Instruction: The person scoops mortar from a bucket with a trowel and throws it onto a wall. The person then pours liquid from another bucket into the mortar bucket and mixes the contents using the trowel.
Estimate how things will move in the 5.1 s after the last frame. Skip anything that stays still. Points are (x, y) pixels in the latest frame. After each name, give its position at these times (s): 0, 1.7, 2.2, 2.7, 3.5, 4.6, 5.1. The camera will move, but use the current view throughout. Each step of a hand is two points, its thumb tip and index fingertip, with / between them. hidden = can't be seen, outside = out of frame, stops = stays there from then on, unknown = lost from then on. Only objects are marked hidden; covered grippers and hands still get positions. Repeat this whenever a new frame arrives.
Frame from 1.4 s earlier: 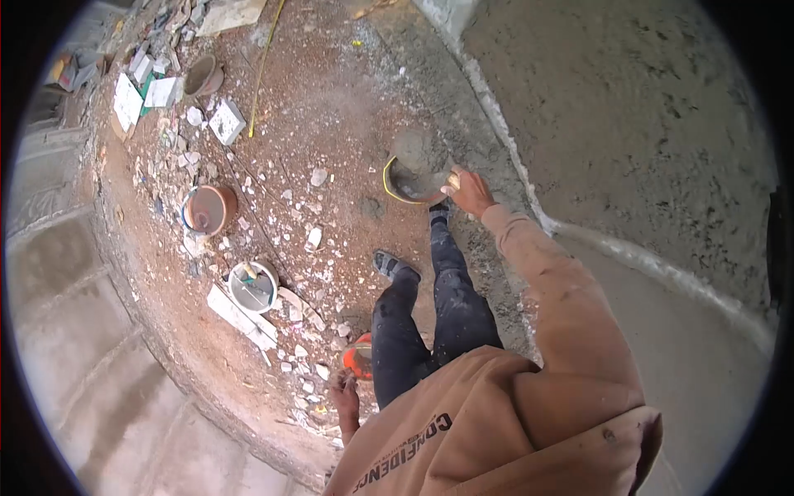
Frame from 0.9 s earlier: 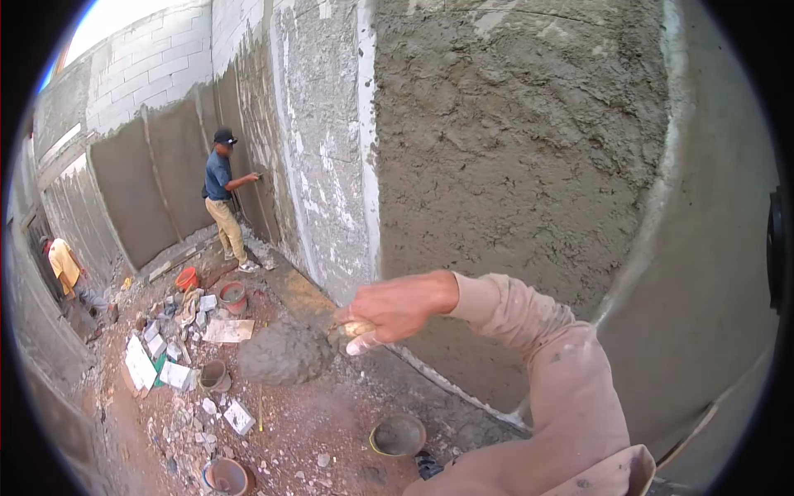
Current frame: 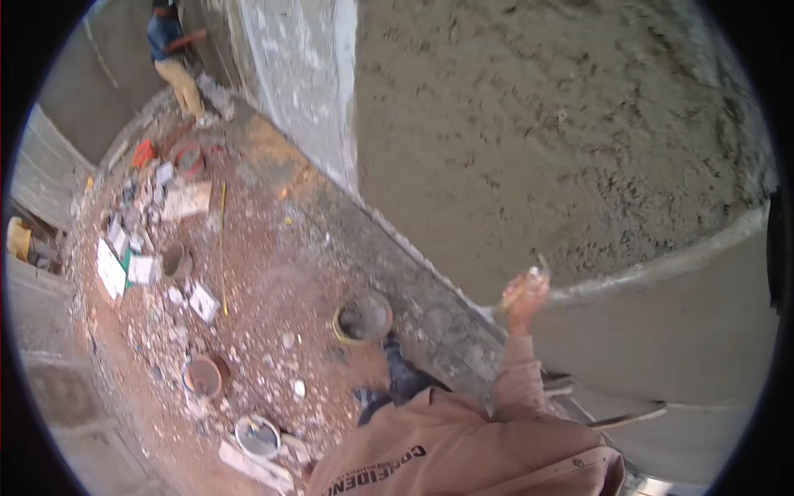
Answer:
wooden-handled trowel: (537, 268) (347, 315) hidden hidden (379, 315) hidden hidden
left hand: (319, 435)/(319, 430) (317, 454)/(312, 449) unknown
right hand: (536, 274)/(532, 275) (368, 340)/(369, 316) unknown

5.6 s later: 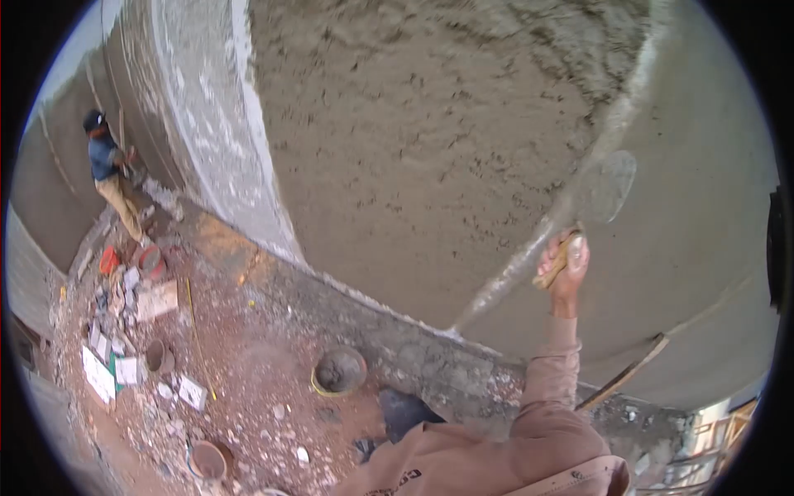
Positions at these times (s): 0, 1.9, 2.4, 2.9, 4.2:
wooden-handled trowel: hidden (285, 350) (422, 271) (575, 172) (338, 374)

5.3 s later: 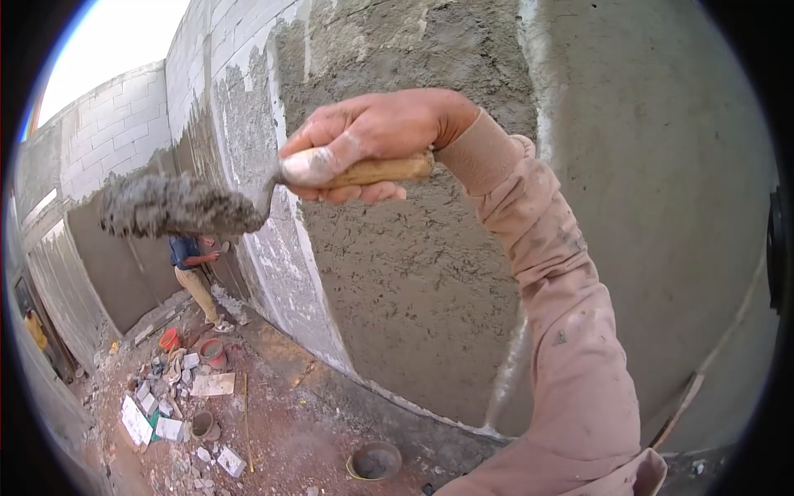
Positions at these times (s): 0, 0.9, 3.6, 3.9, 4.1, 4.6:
wooden-handled trowel: hidden (412, 415) hidden (482, 106) (425, 342) (388, 446)

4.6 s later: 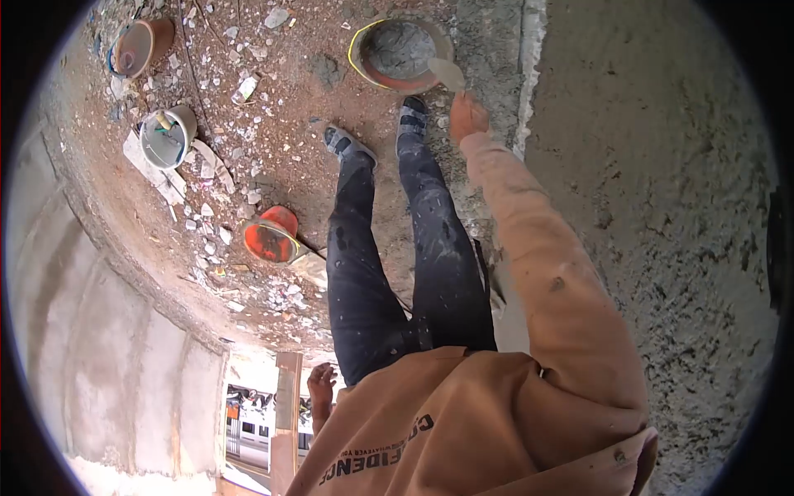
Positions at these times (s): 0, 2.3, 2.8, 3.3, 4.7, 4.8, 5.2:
wooden-handled trowel: (452, 79) hidden hidden (441, 54) hidden hidden hidden

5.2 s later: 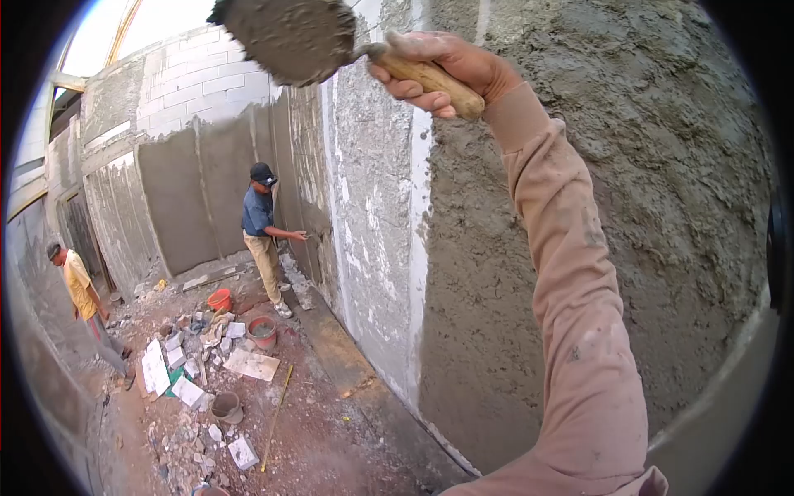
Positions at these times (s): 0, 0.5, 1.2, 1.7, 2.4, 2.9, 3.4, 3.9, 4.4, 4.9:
wooden-handled trowel: (333, 47) (512, 184) outside outside (374, 479) (236, 328) (426, 490) outside outside (420, 495)
left hand: (348, 495)/(348, 493) outside unknown
right hand: (395, 43)/(389, 79) (489, 271)/(481, 273) outside outside (393, 491)/(394, 477) (319, 322)/(337, 312) unknown

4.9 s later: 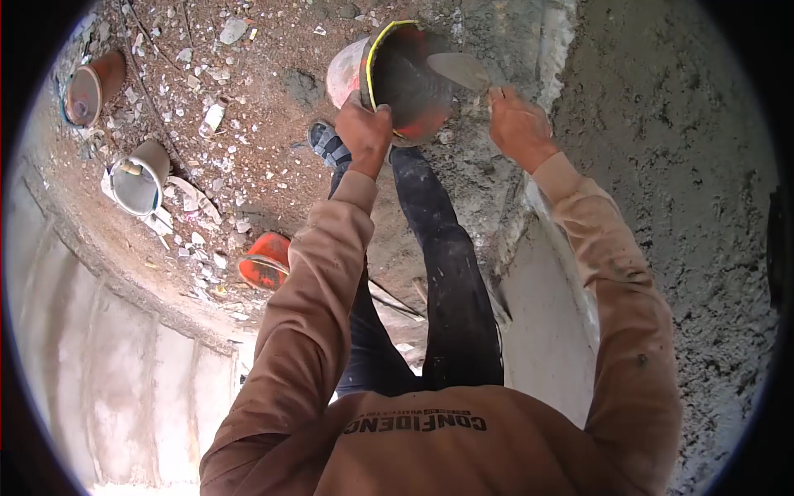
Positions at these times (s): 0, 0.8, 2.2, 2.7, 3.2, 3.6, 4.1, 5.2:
wooden-handled trowel: (471, 77) (296, 402) hidden outside outside outside outside hidden
mortar bucket with yellow handle: (395, 83) (244, 439) outside outside outside outside outside outside
left hand: (382, 107)/(366, 104) (234, 475)/(216, 462) outside outside outside outside outside outside
right hand: (495, 113)/(492, 99) (347, 424)/(352, 390) unknown

